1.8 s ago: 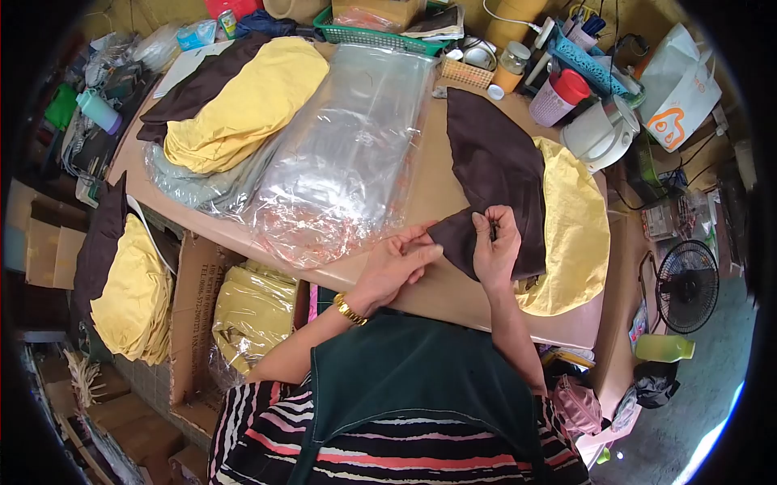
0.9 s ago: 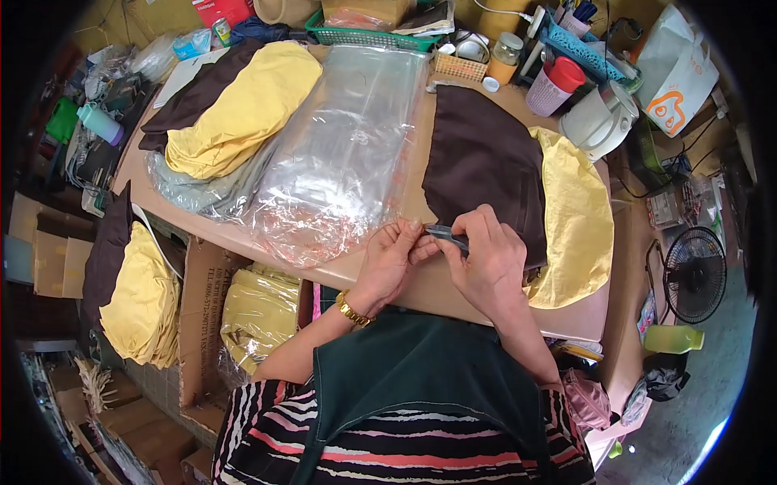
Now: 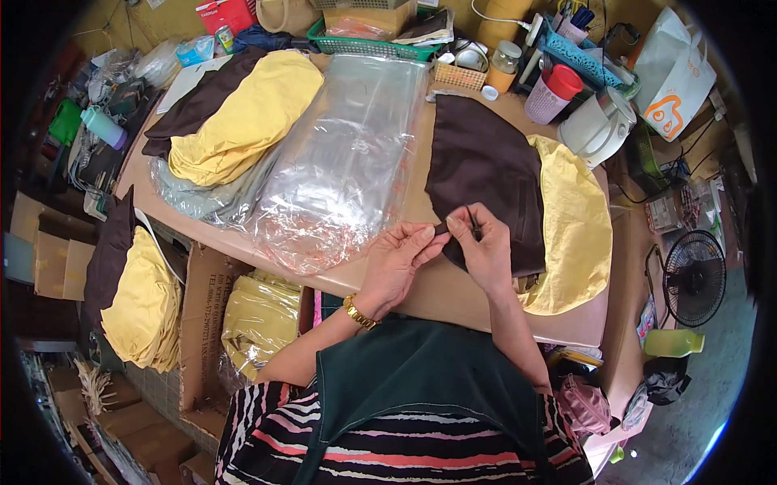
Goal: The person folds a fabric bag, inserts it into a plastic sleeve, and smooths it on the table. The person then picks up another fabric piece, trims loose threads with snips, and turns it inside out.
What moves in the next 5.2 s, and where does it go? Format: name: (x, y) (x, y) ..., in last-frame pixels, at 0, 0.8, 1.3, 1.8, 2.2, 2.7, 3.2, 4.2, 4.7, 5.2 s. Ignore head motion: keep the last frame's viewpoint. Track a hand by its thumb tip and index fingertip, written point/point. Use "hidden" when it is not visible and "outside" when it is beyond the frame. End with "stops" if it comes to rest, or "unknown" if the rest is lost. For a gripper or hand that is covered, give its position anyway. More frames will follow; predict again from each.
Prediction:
yellow fabric bag with dark brown lining: (526, 202) (528, 204) (521, 205) (518, 206) (518, 206) (518, 206) (523, 230) (523, 221) (379, 58) (411, 188)
black thread snips: (475, 224) (448, 242) (476, 214) (474, 205) (475, 212) (476, 214) (501, 185) (579, 84) (672, 58) (595, 123)
left hand: (424, 231)/(427, 229) (420, 231)/(426, 238) (429, 216)/(404, 185) (303, 213)/(302, 200) (404, 265)/(388, 283) (405, 253)/(401, 242) (424, 258)/(411, 234) (443, 267)/(442, 226) (291, 365)/(286, 309) (413, 327)/(410, 307)
right hand: (447, 219)/(453, 222) (449, 249)/(456, 232) (473, 217)/(475, 196) (479, 215)/(479, 191) (483, 221)/(481, 197) (480, 224)/(482, 201) (441, 129)/(449, 121) (542, 88)/(541, 85) (637, 42)/(634, 38) (523, 149)/(523, 142)

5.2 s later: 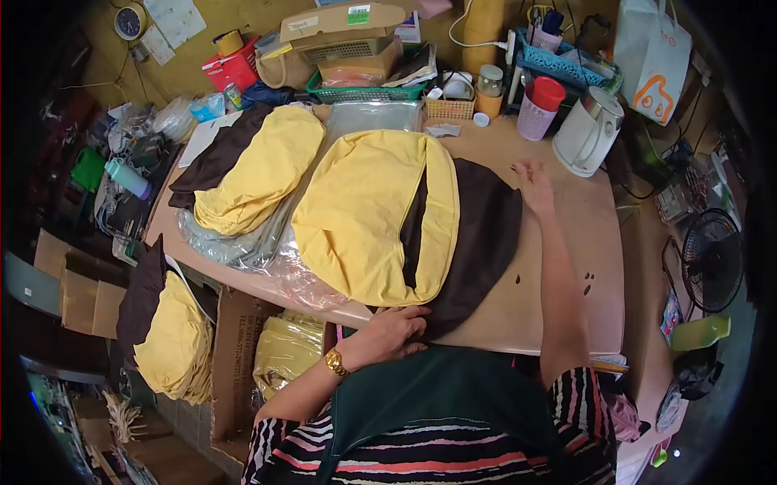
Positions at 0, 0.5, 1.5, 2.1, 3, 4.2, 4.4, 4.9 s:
yellow fabric bag with dark brown lining: (407, 224) (399, 214) (417, 243) (408, 244) (442, 227) (390, 223) (414, 281) (446, 216)
black thread snips: (560, 132) (533, 178) stops
left hand: (421, 350)/(417, 333) (452, 290)/(451, 279) (386, 234)/(384, 217) (422, 268)/(413, 249) (463, 255)/(465, 246) (352, 291)/(406, 223) (343, 314)/(383, 263) (386, 267)/(414, 210)
right hand: (516, 169)/(517, 162) (466, 295)/(465, 277) (462, 274)/(496, 216) (467, 312)/(478, 298) (433, 283)/(439, 262) (463, 286)/(476, 261) (491, 309)/(496, 301) (511, 241)/(541, 217)

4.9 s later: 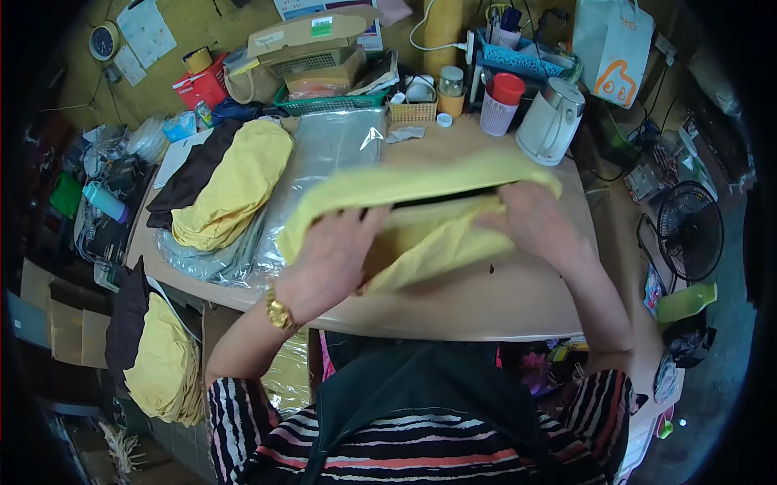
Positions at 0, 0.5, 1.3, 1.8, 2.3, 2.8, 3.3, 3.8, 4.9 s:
yellow fabric bag with dark brown lining: (413, 212) (433, 231) (433, 228) (431, 224) (442, 225) (452, 225) (442, 235) (445, 216) (414, 210)
left hand: (359, 265)/(380, 208) (414, 281)/(415, 262) (443, 263)/(441, 255) (435, 227)/(435, 221) (380, 282)/(372, 272) (411, 291)/(402, 298) (405, 307)/(394, 309) (407, 274)/(412, 268) (436, 286)/(436, 265)
right hand: (476, 228)/(505, 204) (422, 312)/(434, 276) (418, 311)/(428, 273) (419, 311)/(428, 272) (477, 245)/(484, 231) (418, 298)/(426, 283) (493, 240)/(495, 249) (429, 296)/(430, 277) (453, 268)/(466, 252)

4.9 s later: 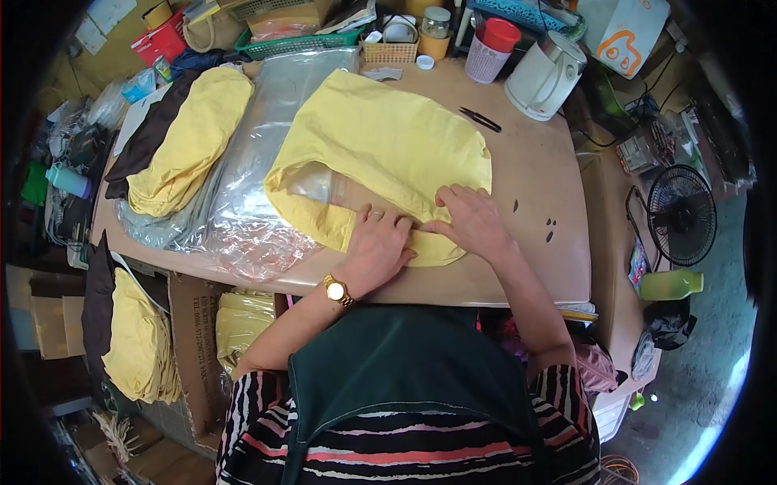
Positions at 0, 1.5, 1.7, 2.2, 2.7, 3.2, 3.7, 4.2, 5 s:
yellow fabric bag with dark brown lining: (386, 158) (368, 187) (373, 181) (380, 172) (384, 179) (414, 146) (377, 167) (376, 159) (373, 158)
left hand: (411, 246)/(411, 222) (283, 119)/(272, 97) (287, 115)/(288, 114) (247, 122)/(246, 131) (348, 213)/(351, 202) (407, 270)/(392, 225) (350, 268)/(337, 266) (432, 174)/(415, 183) (430, 184)/(425, 172)
right hand: (430, 225)/(445, 208) (451, 156)/(465, 141) (450, 146)/(460, 138) (471, 125)/(467, 130) (468, 130)/(468, 132) (507, 136)/(513, 149) (470, 128)/(468, 141) (481, 152)/(461, 177) (438, 184)/(439, 193)

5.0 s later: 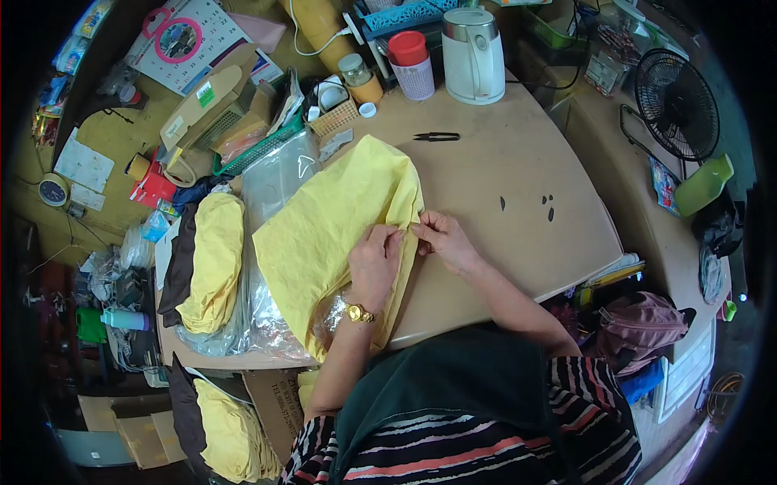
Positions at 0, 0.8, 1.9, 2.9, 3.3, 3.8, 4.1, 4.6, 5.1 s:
yellow fabric bag with dark brown lining: (342, 233) (342, 232) (348, 228) (341, 231) (345, 228) (345, 232) (345, 230) (363, 222) (356, 228)
left hand: (398, 232)/(389, 224) (384, 217)/(382, 222) (414, 291)/(391, 270) (382, 215)/(381, 233) (409, 263)/(382, 239) (390, 290)/(378, 292) (399, 240)/(386, 251) (404, 313)/(386, 310) (393, 312)/(372, 313)
right hand: (410, 226)/(417, 233) (411, 219)/(406, 241) (428, 198)/(427, 213) (410, 221)/(409, 226) (402, 223)/(397, 222) (410, 211)/(406, 206) (411, 215)/(408, 219) (413, 207)/(413, 201) (430, 192)/(425, 192)

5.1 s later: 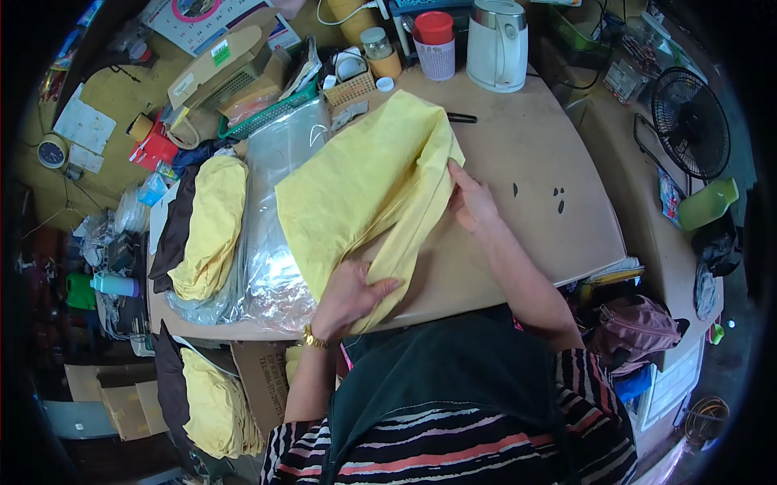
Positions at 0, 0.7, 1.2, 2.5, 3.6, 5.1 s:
yellow fabric bag with dark brown lining: (368, 198) (360, 187) (357, 187) (336, 177) (347, 184) (375, 189)
left hand: (400, 286)/(376, 287) (384, 241)/(372, 254) (402, 246)/(384, 254) (301, 232)/(318, 208) (304, 235)/(318, 212) (254, 168)/(257, 172)
right hand: (446, 169)/(440, 169) (400, 240)/(394, 238) (407, 257)/(403, 260) (403, 217)/(411, 220) (439, 230)/(447, 222) (484, 81)/(484, 83)

